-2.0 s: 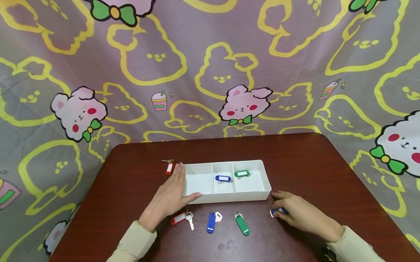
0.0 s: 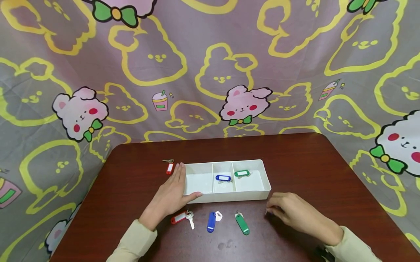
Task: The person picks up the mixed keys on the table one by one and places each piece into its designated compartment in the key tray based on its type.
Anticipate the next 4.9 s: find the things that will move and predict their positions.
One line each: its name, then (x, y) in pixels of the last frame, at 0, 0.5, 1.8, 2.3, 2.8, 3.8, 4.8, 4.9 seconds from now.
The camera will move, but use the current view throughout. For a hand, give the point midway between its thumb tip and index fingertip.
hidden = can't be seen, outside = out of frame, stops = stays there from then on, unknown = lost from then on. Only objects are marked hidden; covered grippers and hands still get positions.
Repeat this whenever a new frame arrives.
key with blue tag and blue head: (269, 213) (264, 211) (254, 194) (244, 185) (239, 179) (230, 170) (222, 169) (222, 169)
right hand: (268, 212) (265, 208) (256, 190) (246, 182) (239, 175) (229, 168) (220, 165) (219, 165)

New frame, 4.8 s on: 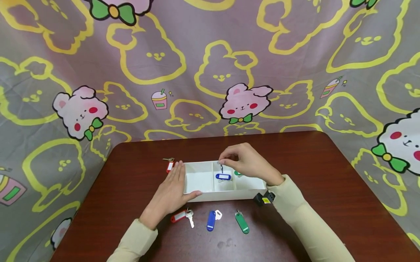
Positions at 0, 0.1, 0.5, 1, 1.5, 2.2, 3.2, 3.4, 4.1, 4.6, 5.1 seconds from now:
key with blue tag and blue head: (222, 169) (221, 169) (219, 169) (219, 169) (218, 170) (219, 181) stops
right hand: (219, 165) (219, 164) (217, 164) (217, 165) (216, 166) (214, 165) (218, 169) (220, 171) (226, 181) (230, 191) (235, 197)

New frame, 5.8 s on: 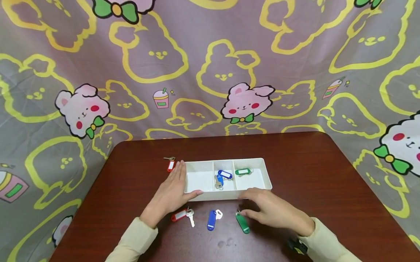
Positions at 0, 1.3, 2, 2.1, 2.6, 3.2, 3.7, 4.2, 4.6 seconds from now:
right hand: (239, 208) (238, 214) (239, 214) (239, 214) (238, 214) (239, 215) (241, 218) (244, 221) (244, 222)

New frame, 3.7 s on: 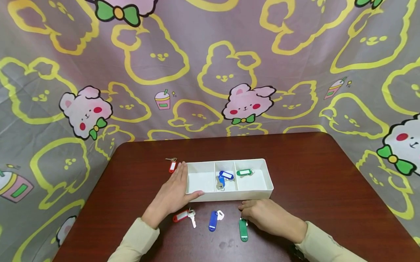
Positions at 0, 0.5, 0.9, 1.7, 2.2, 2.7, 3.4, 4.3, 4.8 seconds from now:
key with green tag: (243, 229) (244, 231) (244, 231) (245, 216) (246, 211) (248, 207) (247, 194) (247, 178) (247, 172)
right hand: (243, 219) (245, 221) (246, 223) (246, 214) (246, 208) (249, 204) (248, 190) (247, 173) (247, 168)

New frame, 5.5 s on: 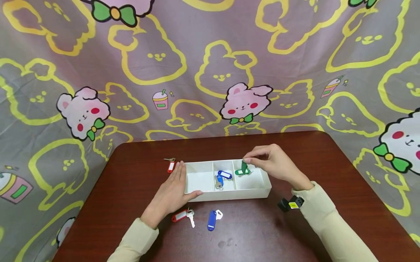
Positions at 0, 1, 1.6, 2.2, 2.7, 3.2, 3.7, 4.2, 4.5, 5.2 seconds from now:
key with green tag: (244, 167) (241, 164) (240, 165) (238, 170) (243, 179) stops

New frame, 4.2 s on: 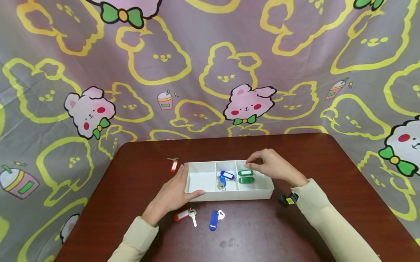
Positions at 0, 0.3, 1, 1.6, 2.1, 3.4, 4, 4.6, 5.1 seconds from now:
left hand: (195, 178) (195, 177) (193, 177) (191, 186) (197, 194) (216, 210) (222, 215) stops
right hand: (246, 167) (248, 167) (252, 167) (255, 169) (258, 168) (257, 172) stops

